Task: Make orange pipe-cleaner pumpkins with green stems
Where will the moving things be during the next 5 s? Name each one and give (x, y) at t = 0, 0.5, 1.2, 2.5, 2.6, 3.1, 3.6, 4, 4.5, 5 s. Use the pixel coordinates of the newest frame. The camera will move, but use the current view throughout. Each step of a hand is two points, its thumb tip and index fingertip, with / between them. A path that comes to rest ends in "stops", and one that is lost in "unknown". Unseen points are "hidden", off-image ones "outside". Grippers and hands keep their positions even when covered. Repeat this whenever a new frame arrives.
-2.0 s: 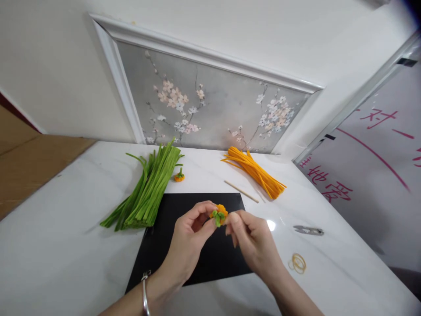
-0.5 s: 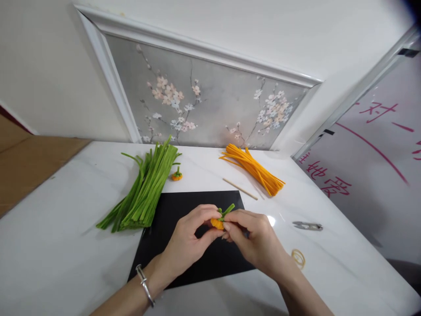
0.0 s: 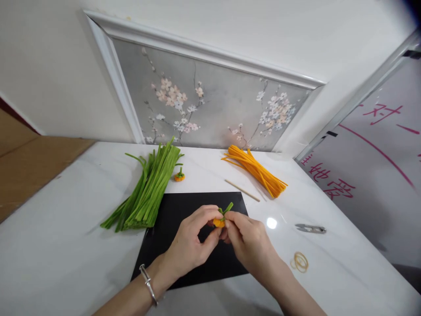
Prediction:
left hand: (217, 228)/(225, 218) (218, 222)/(222, 223) (217, 218)/(221, 208) (215, 225)/(218, 219) (214, 224)/(217, 220) (212, 218)/(216, 212) (218, 217)/(215, 218) (221, 225)/(222, 221) (220, 224)/(219, 226) (217, 218)/(220, 223)
right hand: (229, 222)/(221, 226) (232, 222)/(222, 226) (229, 216)/(218, 218) (224, 216)/(214, 220) (224, 215)/(215, 219) (225, 217)/(220, 222) (227, 214)/(220, 217) (229, 215)/(225, 222) (229, 217)/(228, 225) (226, 219)/(221, 224)

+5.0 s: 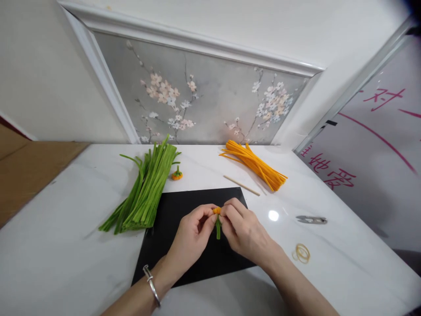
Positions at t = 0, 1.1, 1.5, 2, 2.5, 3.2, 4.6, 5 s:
left hand: (216, 215)/(219, 220) (213, 215)/(218, 217) (219, 220)/(220, 220) (220, 224)/(224, 222) (221, 218)/(224, 222) (223, 217)/(225, 220) (222, 216)/(220, 222) (220, 215)/(221, 221)
right hand: (224, 216)/(220, 222) (228, 216)/(224, 220) (230, 217)/(225, 221) (231, 224)/(219, 221) (235, 217)/(219, 213) (229, 219)/(223, 218) stops

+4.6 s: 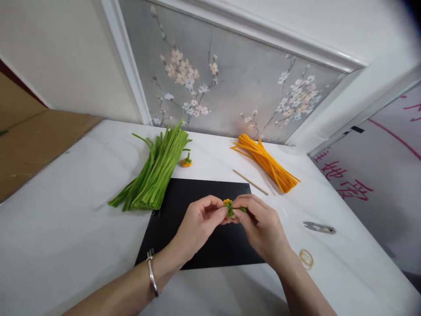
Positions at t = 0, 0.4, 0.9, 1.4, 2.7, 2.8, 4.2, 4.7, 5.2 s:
orange pipe-cleaner pumpkin with green stem: (228, 208) (228, 207) (226, 202) (222, 207) (226, 209) (227, 210) (222, 202) (224, 201) (221, 199)
left hand: (232, 208)/(229, 214) (229, 207)/(230, 212) (225, 206)/(227, 212) (227, 210)/(229, 204) (227, 206)/(225, 204) (227, 207)/(226, 202) (223, 205)/(222, 204) (220, 208)/(221, 207) (217, 207)/(220, 206)
right hand: (238, 209)/(231, 211) (236, 211)/(232, 210) (234, 208)/(227, 209) (236, 210)/(224, 201) (238, 208)/(224, 203) (237, 209)/(223, 205) (232, 212)/(223, 204) (231, 208)/(227, 218) (228, 210)/(223, 209)

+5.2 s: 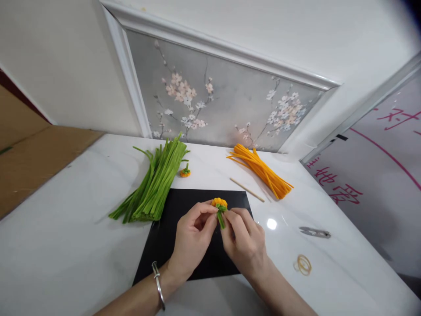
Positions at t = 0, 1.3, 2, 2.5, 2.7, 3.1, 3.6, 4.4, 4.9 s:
orange pipe-cleaner pumpkin with green stem: (220, 207) (222, 210) (223, 216) (218, 209) (219, 210) (222, 211) (223, 211) (223, 214) (224, 216)
left hand: (216, 214)/(219, 213) (227, 214)/(225, 210) (228, 220)/(227, 215) (218, 207)/(215, 202) (221, 215)/(220, 200) (224, 214)/(220, 214) (222, 211)/(217, 212) (221, 215)/(222, 217) (227, 215)/(223, 215)
right hand: (226, 217)/(222, 216) (234, 212)/(225, 213) (228, 210)/(231, 221) (225, 212)/(223, 213) (226, 211)/(223, 215) (228, 216)/(226, 220) (233, 209)/(230, 210) (229, 215)/(229, 219) (228, 217)/(230, 221)

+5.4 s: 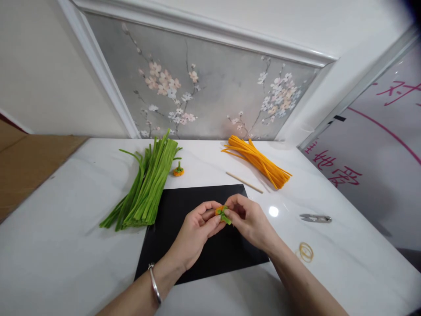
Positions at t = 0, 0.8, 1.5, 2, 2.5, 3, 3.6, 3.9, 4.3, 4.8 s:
orange pipe-cleaner pumpkin with green stem: (222, 213) (217, 217) (219, 216) (218, 218) (218, 216) (218, 214) (220, 221) (220, 222) (223, 225) (220, 229)
left hand: (224, 216)/(222, 209) (226, 223)/(220, 218) (224, 219)/(223, 211) (220, 211)/(217, 211) (219, 212)/(219, 210) (220, 212)/(223, 212) (220, 216)/(225, 218) (222, 218)/(226, 219) (224, 224)/(229, 222) (222, 228)/(224, 231)
right hand: (228, 210)/(228, 211) (224, 215)/(219, 222) (227, 215)/(223, 219) (224, 219)/(222, 218) (223, 217)/(216, 214) (224, 216)/(220, 220) (226, 213)/(222, 219) (229, 216)/(222, 223) (231, 220)/(226, 230) (230, 218)/(223, 228)

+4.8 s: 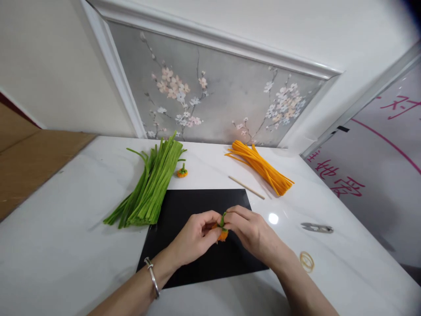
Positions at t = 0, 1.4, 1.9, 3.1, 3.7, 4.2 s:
orange pipe-cleaner pumpkin with green stem: (222, 231) (222, 215) (219, 214) (217, 207) (222, 213) (218, 209)
left hand: (224, 230)/(226, 233) (221, 221)/(222, 212) (220, 220)/(217, 204) (218, 213)/(216, 205) (226, 220)/(225, 213) (224, 217)/(216, 210)
right hand: (232, 221)/(224, 230) (230, 218)/(229, 223) (229, 215)/(224, 219) (238, 208)/(230, 203) (234, 211)/(227, 218) (236, 203)/(229, 206)

